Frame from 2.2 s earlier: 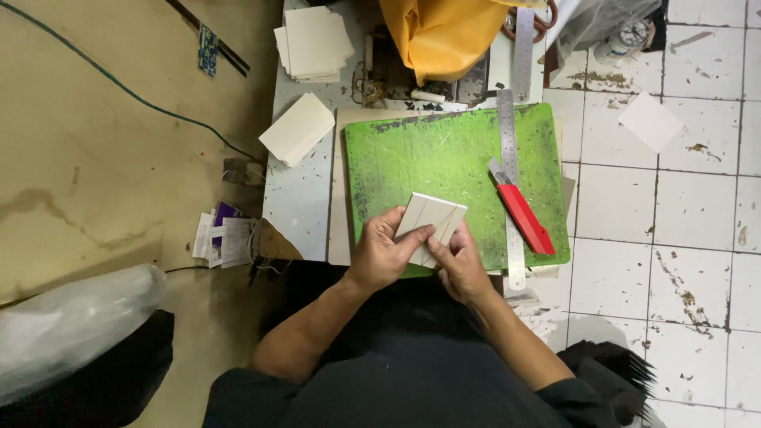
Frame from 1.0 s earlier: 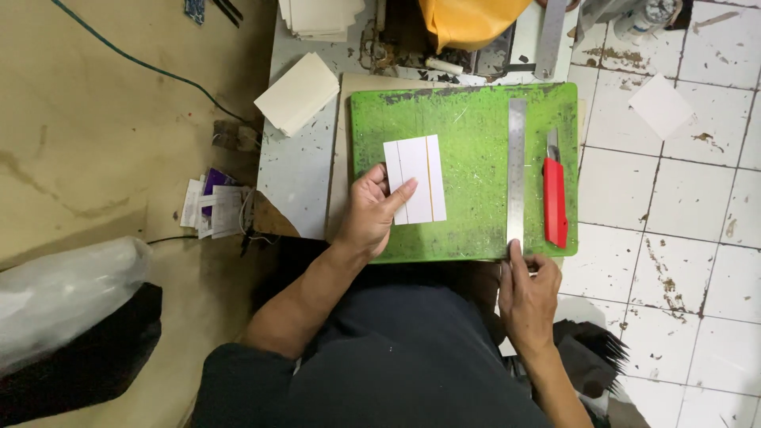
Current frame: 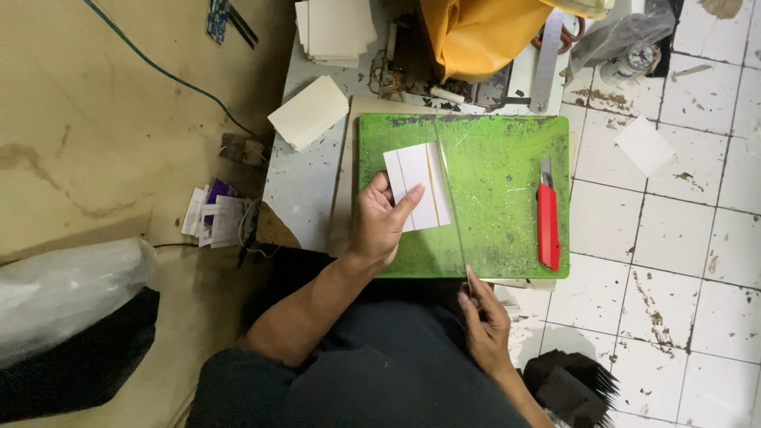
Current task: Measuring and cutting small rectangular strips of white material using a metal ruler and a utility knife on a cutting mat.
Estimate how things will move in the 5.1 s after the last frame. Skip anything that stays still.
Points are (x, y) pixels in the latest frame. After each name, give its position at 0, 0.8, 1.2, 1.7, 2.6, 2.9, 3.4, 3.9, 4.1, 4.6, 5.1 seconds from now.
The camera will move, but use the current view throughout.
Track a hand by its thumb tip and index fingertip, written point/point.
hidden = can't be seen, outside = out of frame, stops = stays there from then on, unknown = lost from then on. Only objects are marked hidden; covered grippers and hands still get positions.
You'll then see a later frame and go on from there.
stack of white cards: (417, 187) (430, 186) (431, 190) (417, 191) (412, 193) (413, 191) (412, 192) (419, 197) (433, 224) (433, 228) (421, 227)
metal ruler: (455, 216) (511, 219) (459, 233) (457, 225) (449, 235) (459, 234) (446, 232) (481, 225) (477, 218) stops
yellow rubber band: (432, 184) (440, 176) (436, 182) (432, 188) (428, 190) (428, 189) (428, 190) (434, 198) (437, 236) (432, 244) hidden
left hand: (422, 189)/(415, 176) (418, 193)/(424, 181) (410, 196)/(422, 184) (419, 185)/(412, 178) (419, 186)/(411, 177) (419, 184)/(412, 174) (421, 185)/(411, 175) (426, 189)/(423, 176) (437, 231)/(441, 211) (404, 239)/(396, 185) (408, 229)/(414, 206)
right hand: (462, 298)/(471, 268) (516, 314)/(529, 299) (488, 318)/(491, 295) (469, 307)/(477, 277) (455, 306)/(461, 277) (462, 303)/(471, 275) (451, 306)/(458, 277) (478, 295)/(498, 265) (516, 272)/(528, 250) (465, 233)/(460, 232) (442, 247)/(465, 208)

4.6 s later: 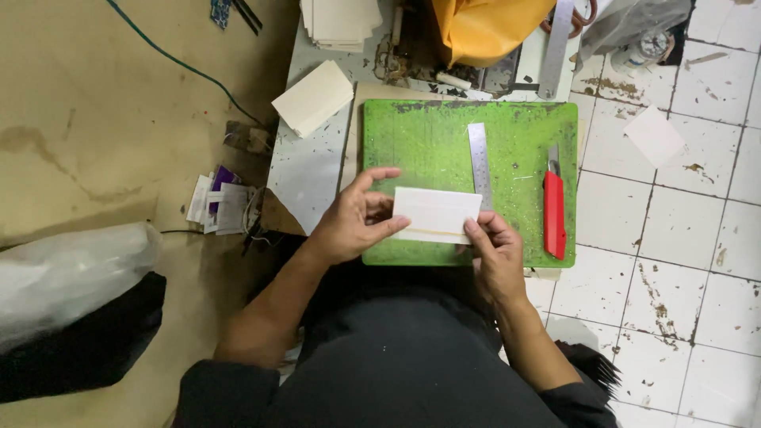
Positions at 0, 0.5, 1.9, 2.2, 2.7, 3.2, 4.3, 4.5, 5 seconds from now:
stack of white cards: (436, 215) (425, 213) (421, 211) (424, 210) (430, 212) (421, 188) (427, 185) stops
metal ruler: (483, 200) (483, 200) (483, 200) (483, 200) (483, 200) (486, 212) (426, 193) stops
yellow rubber band: (435, 232) hidden hidden hidden (416, 217) (409, 193) hidden hidden hidden
left hand: (407, 225)/(400, 171) (412, 215)/(417, 192) (368, 205)/(361, 177) (379, 204)/(374, 177) (414, 191)/(418, 182) (405, 167)/(404, 152) (432, 213)/(422, 169) stops
right hand: (469, 221)/(464, 220) (446, 235)/(469, 196) (427, 225)/(432, 220) (430, 223)/(433, 219) (458, 243)/(477, 211) (467, 287)/(496, 256) (436, 269)/(447, 240) stops

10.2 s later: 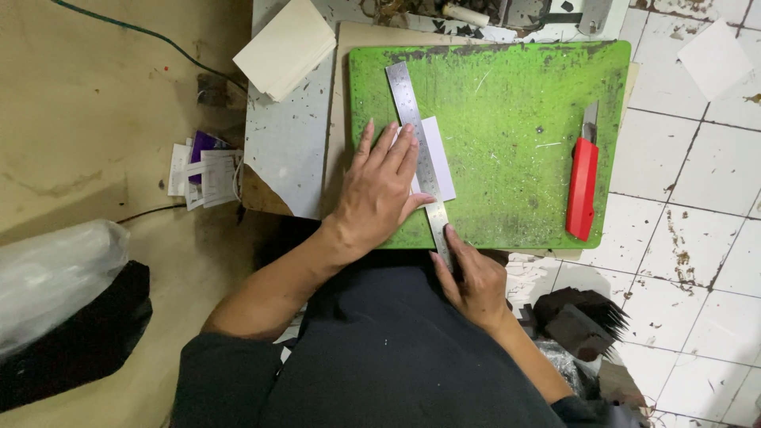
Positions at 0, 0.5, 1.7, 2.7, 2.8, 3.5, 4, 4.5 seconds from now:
red utility knife: (583, 176) (583, 168) (434, 148) (469, 195) (448, 173) (435, 164) (479, 227) (434, 146)
left hand: (435, 203)/(418, 143) (438, 201)/(418, 139) (402, 169)/(413, 144) (394, 180)/(411, 146) (421, 196)/(411, 149) (400, 170)/(411, 148) (430, 203)/(416, 143) (407, 173)/(411, 146)
right hand: (432, 255)/(444, 226) (565, 174)/(602, 151) (475, 207)/(443, 148) (483, 266)/(485, 202) (477, 241)/(459, 173) (470, 229)/(442, 168) (505, 312)/(495, 237) (466, 210)/(445, 147)

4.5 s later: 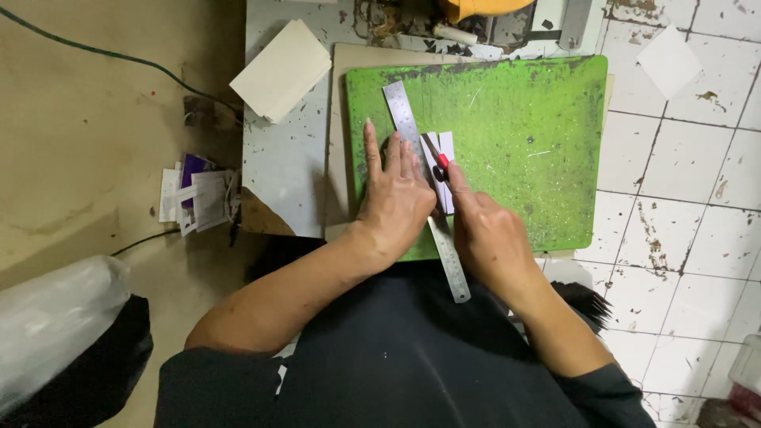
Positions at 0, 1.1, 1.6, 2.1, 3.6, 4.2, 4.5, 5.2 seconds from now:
metal ruler: (429, 193) (431, 195) (430, 189) (429, 193) (430, 192) (430, 195) (433, 197) (444, 187)
red utility knife: (444, 163) (450, 171) (448, 194) (480, 213) (438, 162) (470, 196) (437, 158) (490, 258)
left hand: (413, 188)/(417, 162) (421, 200)/(416, 163) (418, 187)/(416, 159) (434, 219)/(415, 158) (414, 178)/(417, 159) (433, 214)/(414, 162) (413, 175)/(417, 158) (420, 203)/(395, 144)
right hand: (473, 220)/(451, 162) (479, 230)/(461, 172) (476, 257)/(453, 198) (489, 283)/(494, 219) (467, 215)/(443, 164) (486, 251)/(478, 198) (461, 208)/(444, 156) (463, 267)/(492, 242)

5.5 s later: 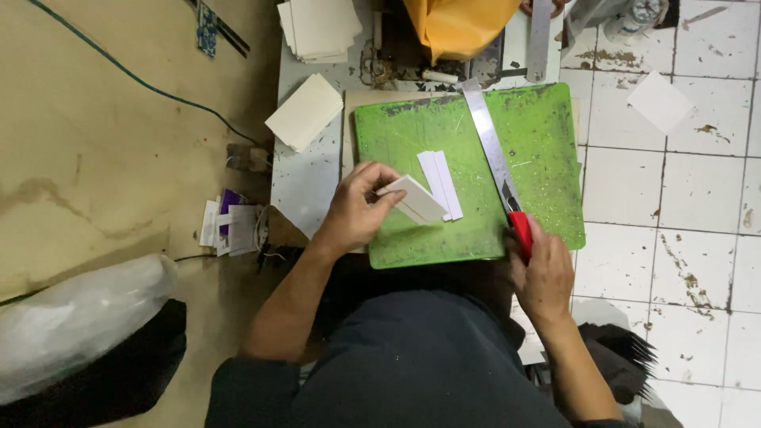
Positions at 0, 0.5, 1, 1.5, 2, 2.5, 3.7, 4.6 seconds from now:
stack of white cards: (411, 200) (446, 229) (442, 233) (444, 243) (435, 232) (430, 221) (394, 177) (305, 112)
red utility knife: (520, 228) (523, 205) stops
yellow rubber band: (410, 210) (443, 239) (441, 242) (441, 252) (432, 241) (428, 234) (386, 223) (444, 177)
left hand: (402, 196)/(398, 183) (417, 225)/(408, 207) (414, 227)/(414, 200) (421, 229)/(417, 204) (410, 219)/(405, 201) (406, 218)/(397, 201) (370, 178)/(361, 167) (284, 126)/(260, 116)
right hand: (511, 247)/(532, 218) (476, 252)/(495, 204) (477, 244)/(483, 217) (454, 251)/(450, 219) (455, 248)/(468, 205) (448, 238)/(448, 232) (399, 253)/(405, 254) (452, 215)/(462, 215)

